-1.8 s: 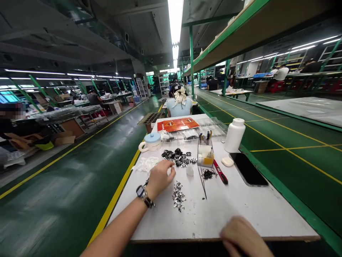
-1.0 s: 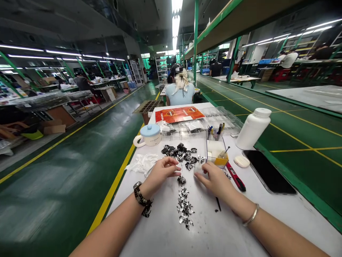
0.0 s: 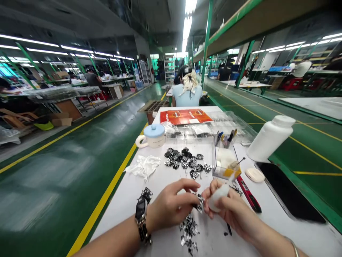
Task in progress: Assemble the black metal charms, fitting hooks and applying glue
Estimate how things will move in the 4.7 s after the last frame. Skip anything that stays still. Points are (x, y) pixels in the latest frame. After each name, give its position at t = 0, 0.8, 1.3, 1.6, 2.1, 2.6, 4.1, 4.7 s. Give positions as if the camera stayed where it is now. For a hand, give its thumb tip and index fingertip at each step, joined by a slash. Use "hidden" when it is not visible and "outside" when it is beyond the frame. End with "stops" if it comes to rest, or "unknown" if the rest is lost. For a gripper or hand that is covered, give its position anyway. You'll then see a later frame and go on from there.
small translucent glue bottle: (219, 196) (219, 199) (218, 185) (245, 174) (253, 198) (244, 199) (249, 183) (202, 182)
black and silver metal charm: (199, 203) (199, 199) (191, 192) (196, 198) (202, 201) (202, 202) (202, 201) (193, 188)
left hand: (191, 201)/(202, 206) (194, 211)/(198, 197) (189, 201)/(192, 185) (196, 205)/(196, 192) (201, 208)/(201, 195) (204, 210)/(203, 196) (204, 208)/(202, 195) (196, 193)/(193, 182)
right hand: (213, 201)/(214, 193) (200, 204)/(207, 199) (215, 185)/(216, 182) (247, 172)/(244, 178) (250, 200)/(254, 201) (239, 202)/(245, 201) (247, 183)/(254, 184) (206, 208)/(208, 207)

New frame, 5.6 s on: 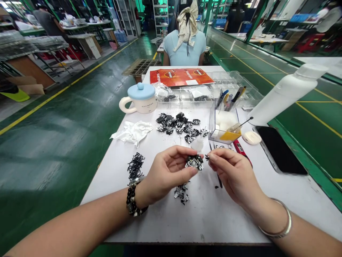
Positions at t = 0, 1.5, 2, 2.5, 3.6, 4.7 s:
black and silver metal charm: (194, 162) hidden hidden (195, 167) (198, 166) (200, 168)
tiny black metal fitting: (207, 156) hidden hidden (206, 163) (202, 163) hidden

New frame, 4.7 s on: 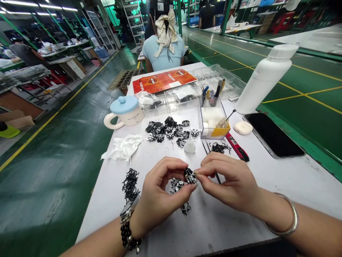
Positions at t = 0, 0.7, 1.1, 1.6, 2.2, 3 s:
black and silver metal charm: (190, 176) (191, 177) (191, 177) (190, 175) (187, 174) (180, 161)
left hand: (192, 186)/(189, 169) (192, 187)/(191, 169) (193, 187)/(191, 170) (193, 187)/(188, 168) (192, 185)/(187, 169) (178, 171)/(182, 156)
right hand: (201, 175)/(197, 177) (202, 178)/(197, 179) (202, 179)/(196, 182) (195, 174)/(195, 179) (195, 176)/(195, 181) (194, 185)/(178, 169)

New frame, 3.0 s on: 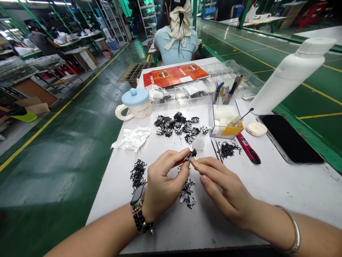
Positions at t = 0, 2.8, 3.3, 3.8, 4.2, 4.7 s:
black and silver metal charm: (190, 156) (192, 166) (193, 165) (195, 164) (200, 170) (201, 173)
left hand: (187, 165)/(193, 150) (189, 173)/(194, 153) (190, 172)/(192, 148) (195, 168)/(191, 147) (198, 170)/(198, 152) (202, 172)/(199, 151)

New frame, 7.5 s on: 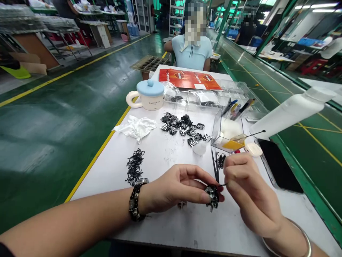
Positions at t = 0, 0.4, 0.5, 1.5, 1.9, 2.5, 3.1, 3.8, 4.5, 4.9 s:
black and silver metal charm: (213, 196) (213, 193) (213, 193) (214, 197) (213, 197) (213, 198) (214, 198) (211, 185) (206, 174) (205, 174)
left hand: (213, 203)/(217, 184) (213, 195)/(215, 182) (214, 196)/(215, 183) (212, 203)/(215, 185) (213, 204)/(216, 187) (212, 209)/(215, 190) (214, 201)/(216, 191) (209, 183)/(215, 178) (207, 175)/(206, 168) (207, 173)/(206, 167)
right hand: (230, 183)/(229, 188) (223, 185)/(218, 184) (223, 185)/(219, 185) (222, 187)/(222, 188) (225, 190)/(219, 189) (219, 190)/(218, 189) (218, 192)/(204, 181) (233, 164)/(235, 164) (225, 188)/(227, 185) (211, 180)/(213, 177)

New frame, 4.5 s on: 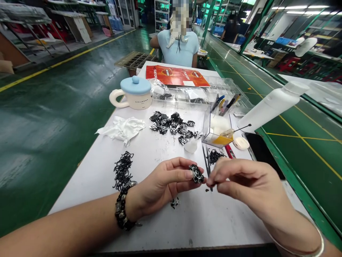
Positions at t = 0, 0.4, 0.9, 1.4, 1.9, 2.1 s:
right hand: (215, 187)/(217, 184) (202, 180)/(203, 177) (206, 176)/(200, 173) (206, 177)/(201, 174) (207, 178)/(200, 172) (206, 181)/(199, 173)

